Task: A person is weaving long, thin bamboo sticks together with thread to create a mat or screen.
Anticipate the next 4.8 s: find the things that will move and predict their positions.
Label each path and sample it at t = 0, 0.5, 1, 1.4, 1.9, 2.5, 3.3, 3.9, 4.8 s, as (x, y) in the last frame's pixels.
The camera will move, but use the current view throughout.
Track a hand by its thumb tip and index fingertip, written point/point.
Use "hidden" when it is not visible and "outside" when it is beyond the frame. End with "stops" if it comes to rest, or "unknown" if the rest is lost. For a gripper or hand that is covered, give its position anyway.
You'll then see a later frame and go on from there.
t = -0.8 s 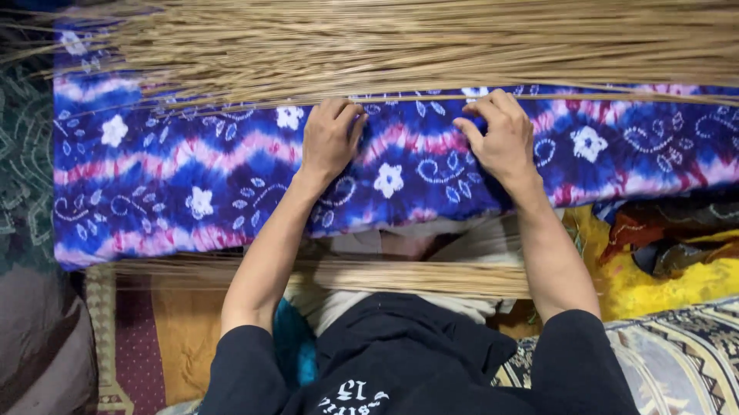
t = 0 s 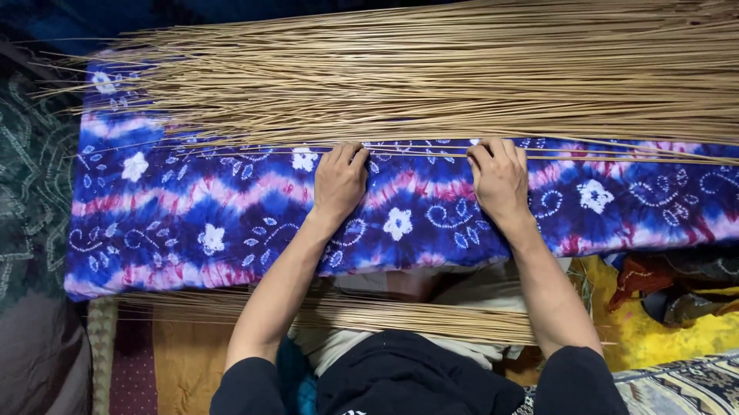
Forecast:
thin bamboo stick: (445, 154) (458, 179) (474, 225) (482, 223) (505, 214) (507, 234) (437, 340) (418, 323) (416, 318)
thin bamboo stick: (387, 143) (395, 163) (387, 227) (398, 266) (414, 232) (401, 210) stops
left hand: (362, 163)/(368, 151) (363, 175)/(359, 170) (343, 218)/(345, 215) (323, 265)/(322, 261) (296, 255)/(298, 252) (318, 207)/(307, 205) (275, 327)/(275, 330) (315, 319)/(316, 318) (333, 312)/(334, 312)
right hand: (468, 158)/(470, 155) (470, 173)/(475, 172) (462, 222)/(468, 217) (441, 217)/(445, 193) (480, 191)/(488, 186) (468, 211)/(479, 219) (413, 338)/(410, 335) (443, 332)/(434, 326) (443, 327)/(431, 323)

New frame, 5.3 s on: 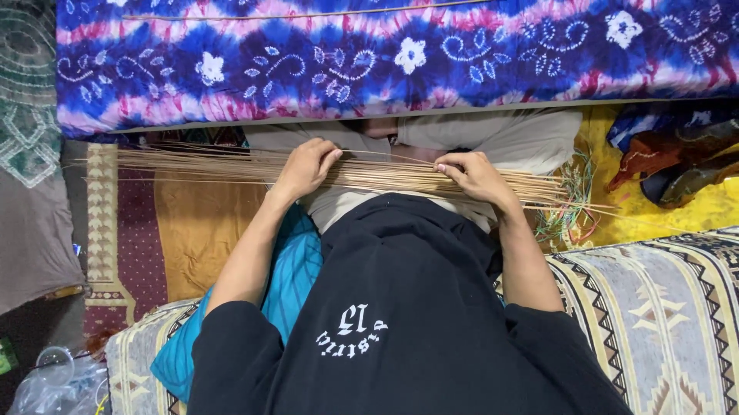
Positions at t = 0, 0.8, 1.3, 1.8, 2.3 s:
left hand: (338, 151)/(337, 157) (341, 147)/(328, 163) (341, 156)/(330, 167) (368, 165)/(360, 169) (353, 156)/(342, 159)
right hand: (443, 168)/(433, 167) (446, 170)/(437, 169) (446, 170)/(436, 169) (429, 177)/(418, 175) (447, 170)/(437, 169)

